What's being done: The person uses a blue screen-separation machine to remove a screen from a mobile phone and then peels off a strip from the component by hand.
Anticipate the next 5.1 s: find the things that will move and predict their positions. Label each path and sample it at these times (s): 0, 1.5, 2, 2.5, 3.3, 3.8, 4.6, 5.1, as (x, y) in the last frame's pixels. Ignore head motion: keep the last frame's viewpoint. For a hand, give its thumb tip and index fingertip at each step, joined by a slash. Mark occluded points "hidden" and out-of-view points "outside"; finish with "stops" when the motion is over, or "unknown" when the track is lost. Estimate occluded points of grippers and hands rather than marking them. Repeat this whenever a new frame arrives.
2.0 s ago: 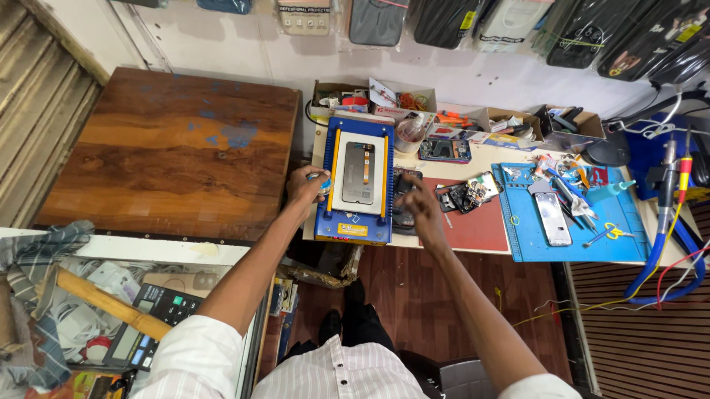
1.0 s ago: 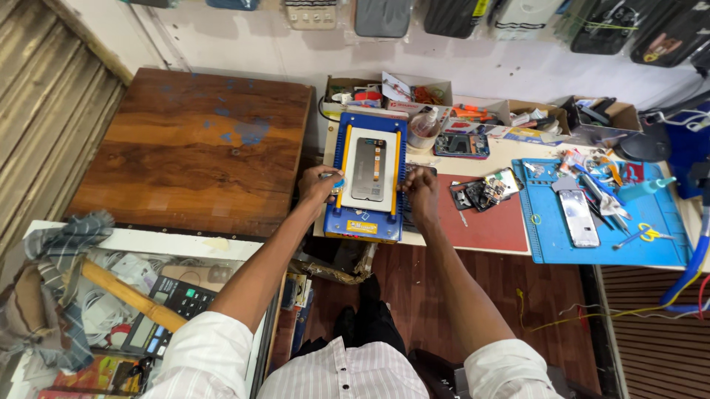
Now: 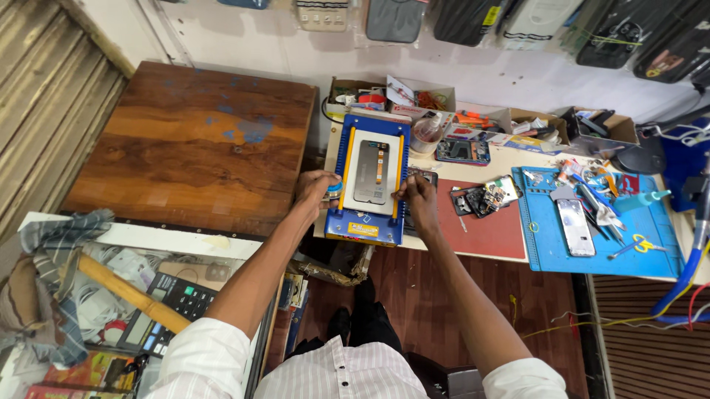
small blue spool of cutting wire: (333, 190) (344, 186) (321, 200) (342, 188) (321, 199) (334, 198) (331, 198) (330, 202)
left hand: (337, 180)/(338, 179) (348, 179)/(348, 177) (325, 189)/(324, 189) (346, 179)/(345, 177) (324, 187)/(325, 188) (338, 187)/(338, 187) (333, 189)/(335, 187) (331, 193)/(331, 191)
right hand: (410, 175)/(403, 190) (426, 184)/(419, 198) (405, 158)/(401, 172) (425, 177)/(419, 192) (409, 161)/(403, 175) (416, 178)/(411, 193) (422, 170)/(414, 183) (413, 170)/(406, 186)

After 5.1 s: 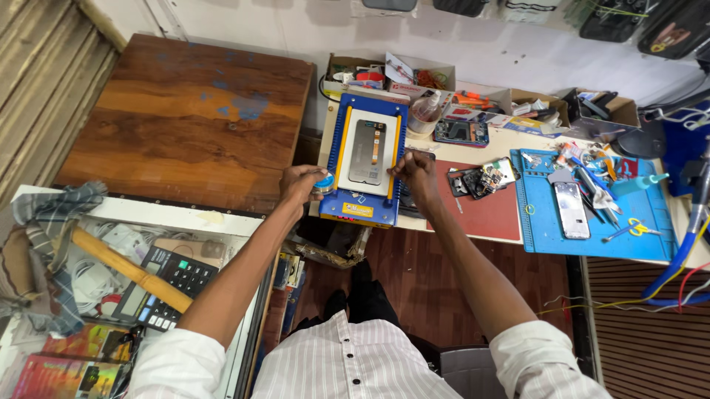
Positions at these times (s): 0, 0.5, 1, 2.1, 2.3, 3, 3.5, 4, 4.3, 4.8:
small blue spool of cutting wire: (324, 183) (343, 165) (329, 178) (304, 176) (313, 173) (323, 172) (320, 172) (307, 176) (326, 170) (302, 177)
left hand: (325, 174)/(325, 171) (346, 156)/(345, 155) (331, 168)/(332, 165) (303, 165)/(306, 165) (314, 162)/(317, 163) (325, 162)/(327, 163) (322, 162)/(322, 164) (309, 166)/(310, 167) (328, 159)/(329, 162) (304, 167)/(307, 167)
right hand: (409, 151)/(401, 168) (415, 184)/(409, 197) (417, 166)/(406, 177) (410, 151)/(404, 166) (423, 155)/(416, 168) (421, 169)/(417, 181) (419, 170)/(414, 181) (413, 161)/(408, 173) (425, 176)/(419, 188) (430, 148)/(422, 153)

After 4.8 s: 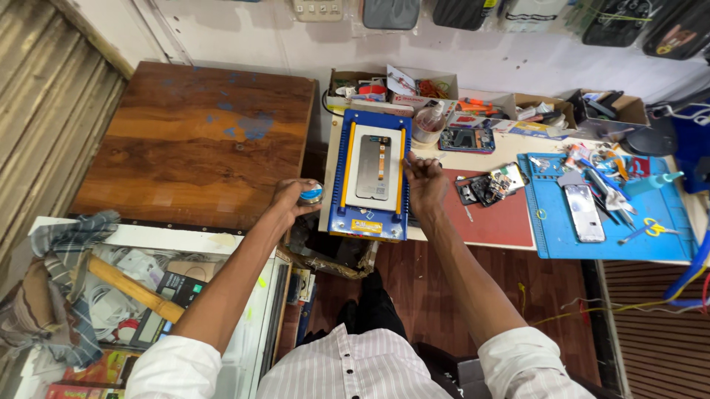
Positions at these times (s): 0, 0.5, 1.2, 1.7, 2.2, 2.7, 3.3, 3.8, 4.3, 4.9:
small blue spool of cutting wire: (311, 194) (328, 185) (343, 168) (343, 168) (341, 176) (350, 181) (349, 185) (337, 199) (322, 224) (324, 265)
left hand: (312, 184)/(314, 183) (332, 172)/(336, 173) (350, 165)/(351, 162) (345, 162)/(346, 159) (342, 167)/(345, 164) (350, 176)/(352, 170) (350, 178)/(352, 173) (337, 190)/(336, 187) (321, 213)/(323, 212) (323, 256)/(325, 249)
right hand: (436, 158)/(428, 164) (425, 159)/(416, 171) (418, 202)/(423, 202) (413, 219)/(415, 216) (403, 232)/(406, 230) (402, 258)/(400, 240) (400, 264)/(399, 253) (416, 234)/(420, 231) (415, 207)/(420, 214) (409, 184)/(418, 185)

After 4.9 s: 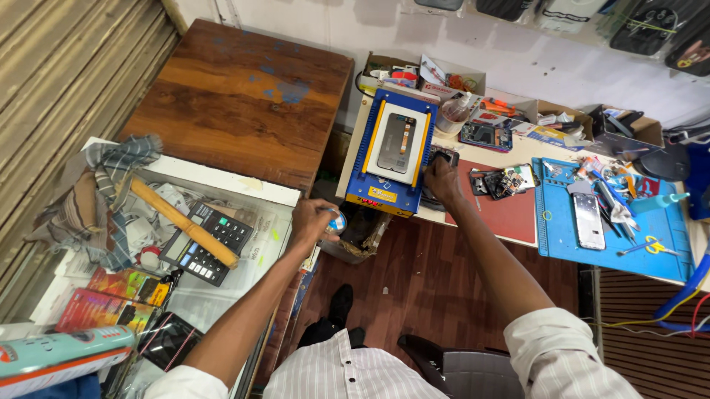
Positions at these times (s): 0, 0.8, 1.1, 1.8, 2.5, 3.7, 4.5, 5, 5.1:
small blue spool of cutting wire: (335, 223) (336, 220) (335, 200) (345, 177) (352, 169) (368, 165) (350, 173) (338, 195) (339, 200)
left hand: (336, 215)/(338, 209) (328, 208)/(337, 205) (333, 189)/(335, 188) (346, 166)/(346, 165) (351, 160)/(351, 158) (368, 157)/(371, 155) (348, 162)/(349, 163) (334, 185)/(332, 185) (333, 192)/(331, 187)
right hand: (425, 167)/(434, 170) (420, 172)/(426, 177) (421, 180)/(425, 186) (422, 198)/(428, 205) (426, 217)/(431, 220) (422, 244)/(430, 252) (429, 224)/(434, 236) (423, 204)/(428, 213) (422, 200)/(427, 209)

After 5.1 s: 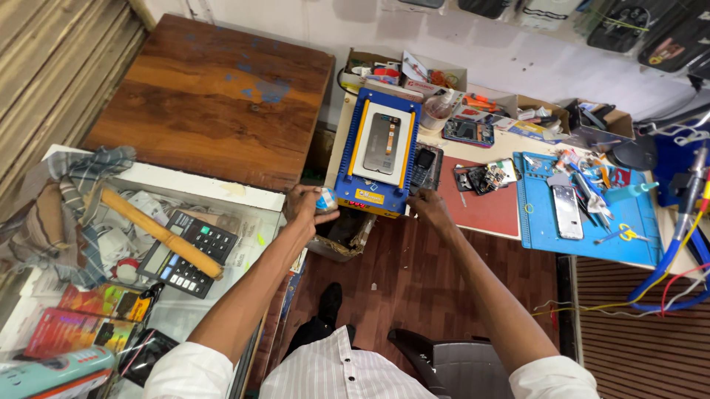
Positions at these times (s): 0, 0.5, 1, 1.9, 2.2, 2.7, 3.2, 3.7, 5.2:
small blue spool of cutting wire: (325, 201) (331, 196) (336, 193) (316, 198) (318, 199) (318, 198) (317, 191) (327, 172) (331, 181)
left hand: (319, 193)/(317, 188) (328, 187)/(338, 180) (332, 179)/(329, 179) (316, 180)/(320, 182) (319, 182)/(321, 185) (318, 182)/(320, 182) (318, 173)/(318, 177) (329, 156)/(330, 162) (330, 165)/(332, 170)
right hand: (409, 198)/(413, 206) (408, 197)/(413, 206) (423, 191)/(430, 195) (437, 160)/(435, 160) (435, 158)/(443, 145) (415, 145)/(408, 145) (418, 143)/(412, 146) (412, 166)/(408, 174) (402, 179)/(406, 186)

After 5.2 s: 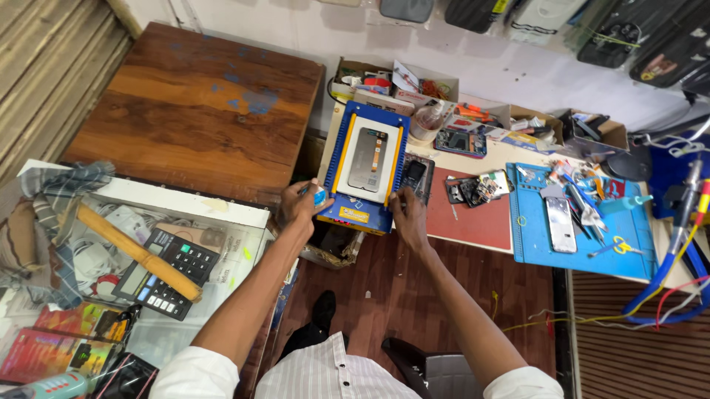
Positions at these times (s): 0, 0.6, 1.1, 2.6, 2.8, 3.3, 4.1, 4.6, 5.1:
small blue spool of cutting wire: (318, 196) (312, 208) (318, 203) (320, 203) (322, 201) (325, 194) (324, 198) (326, 209) (317, 225)
left hand: (316, 180)/(319, 185) (311, 192)/(312, 191) (321, 187)/(319, 188) (320, 186)/(322, 189) (321, 183)/(322, 186) (329, 176)/(327, 178) (321, 181)/(323, 186) (327, 191)/(323, 194) (323, 206)/(322, 209)
right hand: (390, 194)/(395, 201) (379, 218)/(398, 196) (383, 198)/(402, 189) (369, 220)/(390, 187) (374, 222)/(392, 195) (381, 214)/(404, 210) (386, 219)/(402, 222) (361, 207)/(362, 187) (342, 204)/(338, 199)

